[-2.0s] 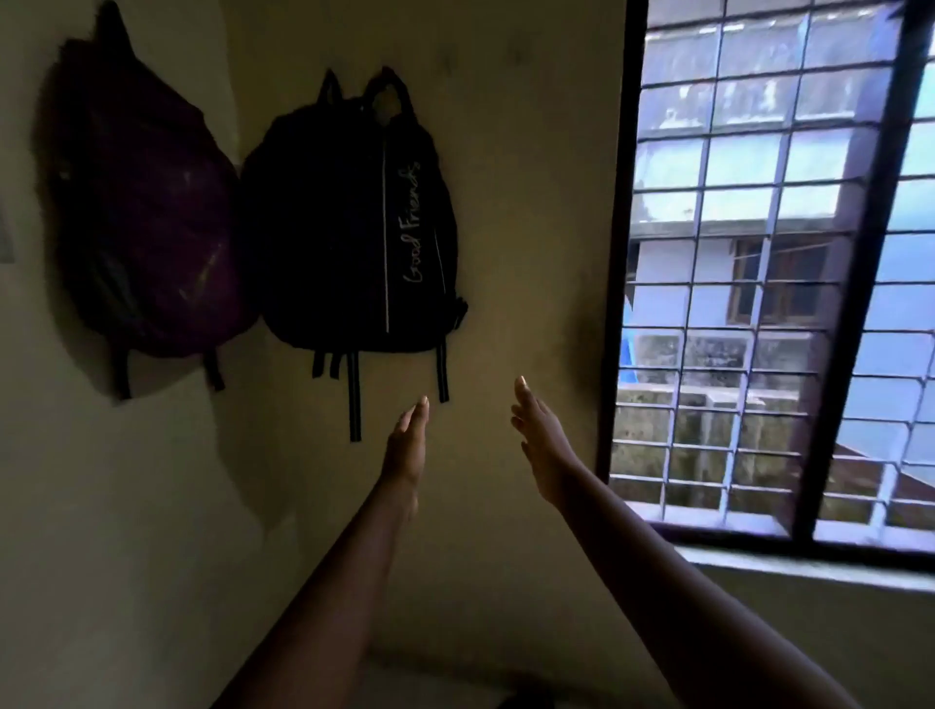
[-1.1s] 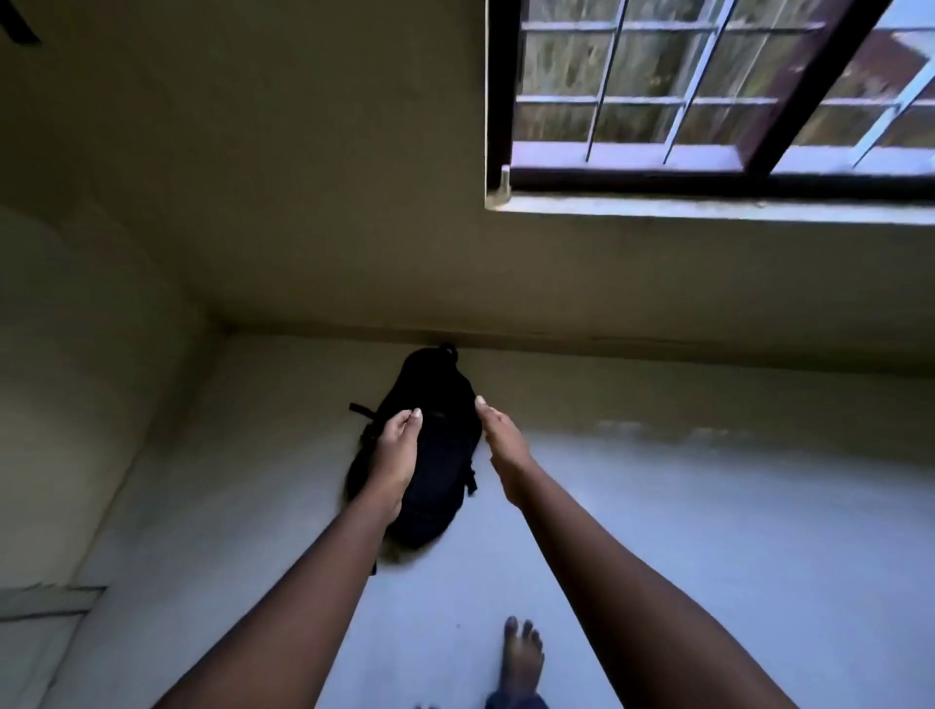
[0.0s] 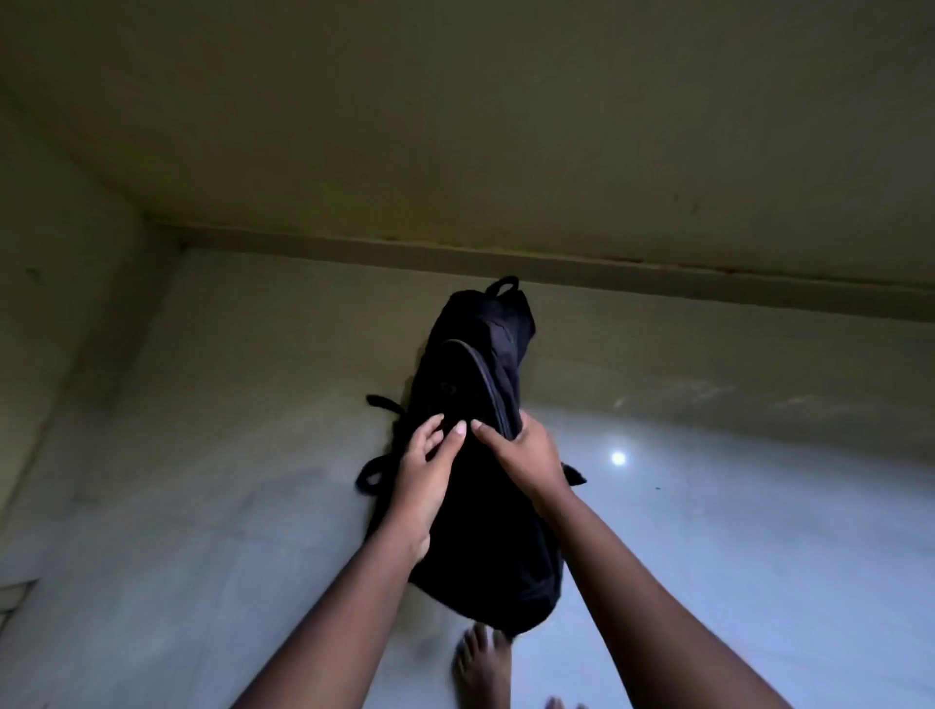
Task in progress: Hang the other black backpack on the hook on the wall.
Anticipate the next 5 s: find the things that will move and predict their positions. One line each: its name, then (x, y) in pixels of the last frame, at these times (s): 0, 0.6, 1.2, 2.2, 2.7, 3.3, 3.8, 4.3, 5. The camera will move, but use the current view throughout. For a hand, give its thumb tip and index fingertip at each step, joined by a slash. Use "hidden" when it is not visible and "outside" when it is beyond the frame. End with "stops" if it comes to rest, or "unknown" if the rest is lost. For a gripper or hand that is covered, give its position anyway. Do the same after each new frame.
left hand: (463, 423)/(450, 413) (468, 648)/(452, 587) unknown
right hand: (472, 422)/(481, 426) (533, 638)/(536, 543) outside/(633, 638) unknown

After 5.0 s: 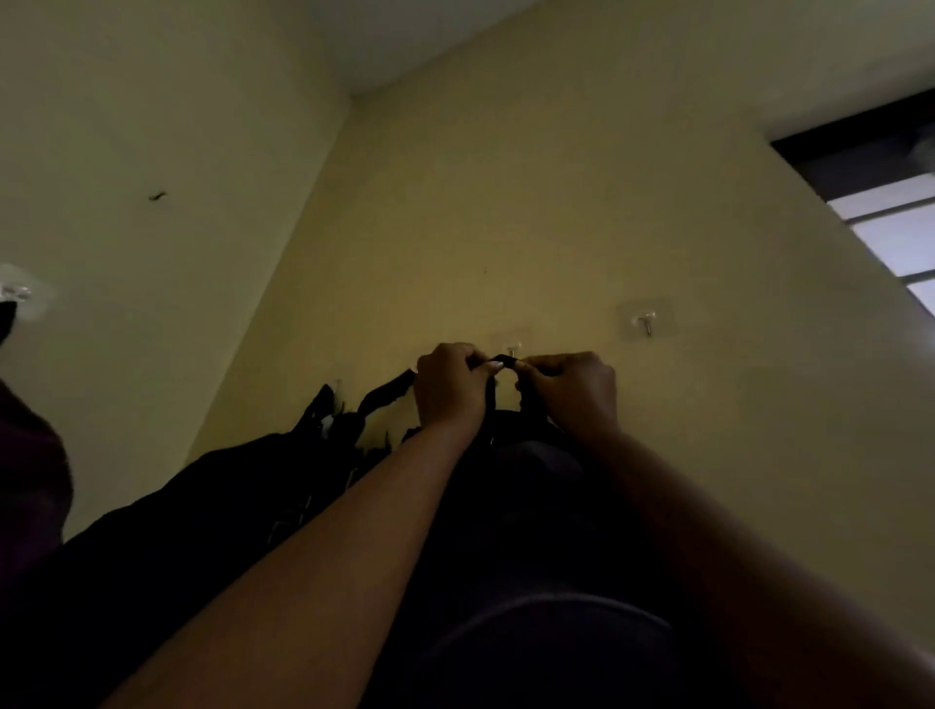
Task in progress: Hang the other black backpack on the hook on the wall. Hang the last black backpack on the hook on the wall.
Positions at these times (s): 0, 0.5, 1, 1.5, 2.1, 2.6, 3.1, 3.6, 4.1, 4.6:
black backpack with RBK logo: (526, 570) (542, 520) (556, 563) (584, 610) outside stops
left hand: (499, 358)/(489, 363) (496, 351)/(490, 354) (491, 372)/(489, 367) (465, 337)/(485, 360) unknown
right hand: (517, 362)/(519, 360) (526, 343)/(527, 341) (520, 373)/(523, 366) (552, 360)/(563, 380) unknown

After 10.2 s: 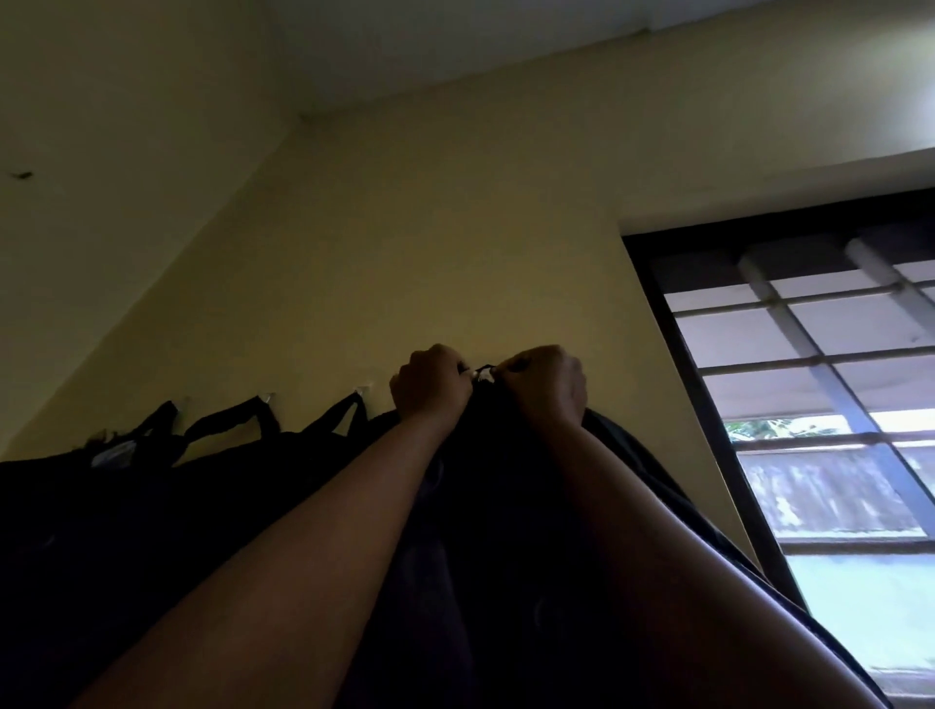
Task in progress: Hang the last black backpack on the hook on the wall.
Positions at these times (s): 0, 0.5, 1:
black backpack with green stripe: (497, 563) (490, 568) (489, 624)
left hand: (470, 367)/(464, 367) (468, 396)/(451, 398) (468, 369)/(455, 397)
right hand: (505, 368)/(504, 369) (501, 390)/(501, 393) (519, 378)/(500, 404)

